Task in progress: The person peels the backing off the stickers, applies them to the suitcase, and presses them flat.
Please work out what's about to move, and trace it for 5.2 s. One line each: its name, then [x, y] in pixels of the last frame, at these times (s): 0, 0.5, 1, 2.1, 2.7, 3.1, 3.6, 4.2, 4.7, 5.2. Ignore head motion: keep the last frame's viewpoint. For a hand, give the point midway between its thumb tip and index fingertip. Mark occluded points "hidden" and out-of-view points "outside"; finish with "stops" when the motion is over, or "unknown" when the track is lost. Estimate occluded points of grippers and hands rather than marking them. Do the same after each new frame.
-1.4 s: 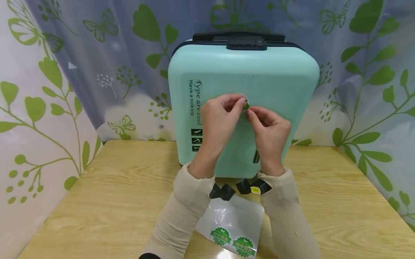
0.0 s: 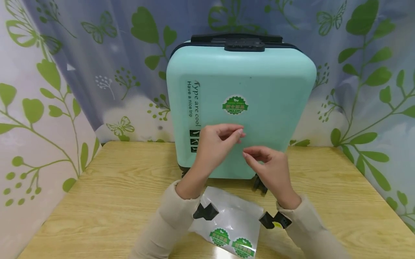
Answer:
glossy white sticker backing sheet: [230, 222] [230, 222] [230, 222] [228, 218] [232, 217] [231, 217] [230, 213] [229, 208] stops
round green sticker: [220, 237] [220, 237] [220, 237] [219, 237] [220, 236] [222, 235] [227, 230] [227, 224] stops
left hand: [242, 130] [227, 157] [224, 184] [212, 218] [213, 222] [213, 224] [213, 224] [216, 220] stops
right hand: [242, 152] [233, 184] [231, 199] [220, 226] [219, 230] [226, 226] [230, 220] [225, 223] stops

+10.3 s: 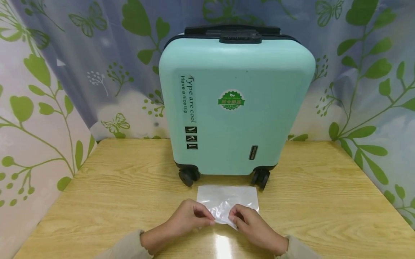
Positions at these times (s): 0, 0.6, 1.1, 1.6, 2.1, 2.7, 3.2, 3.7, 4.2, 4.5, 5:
glossy white sticker backing sheet: [226, 205] [227, 205] [227, 207] [226, 210] [228, 222] stops
round green sticker: [223, 218] [224, 218] [226, 217] [230, 215] [231, 210] [233, 191] [231, 180] [232, 171] [234, 165] [232, 167] [230, 169]
left hand: [214, 217] [214, 220] [214, 223] [212, 225] [211, 227] [213, 204] [217, 189] [224, 174] [227, 163] stops
right hand: [228, 213] [228, 213] [230, 211] [233, 206] [235, 198] [238, 181] [238, 172] [238, 165] [240, 161] [237, 164] [234, 168]

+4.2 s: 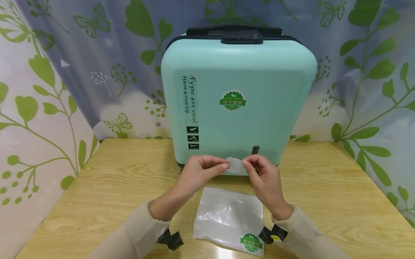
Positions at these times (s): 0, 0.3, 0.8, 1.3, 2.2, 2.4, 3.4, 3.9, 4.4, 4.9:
round green sticker: [235, 165] [234, 167] [231, 169] [231, 164] [233, 158] [233, 156] [232, 138] [230, 132] [230, 128] [231, 126]
left hand: [228, 164] [227, 161] [225, 163] [223, 165] [223, 162] [223, 160] [221, 140] [219, 134] [220, 130] [220, 128]
right hand: [241, 161] [238, 164] [235, 169] [235, 170] [243, 155] [243, 154] [241, 138] [240, 133] [239, 130] [240, 128]

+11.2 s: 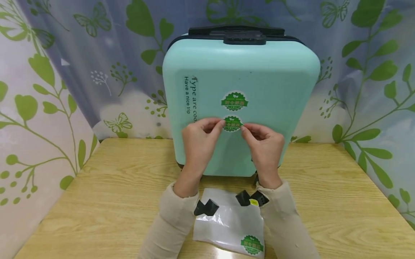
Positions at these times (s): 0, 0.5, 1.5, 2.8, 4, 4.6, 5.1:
left hand: [224, 122] [228, 120] [235, 118] [237, 136] [227, 180] [229, 201] [230, 216]
right hand: [240, 126] [240, 126] [241, 126] [246, 147] [252, 192] [250, 209] [247, 223]

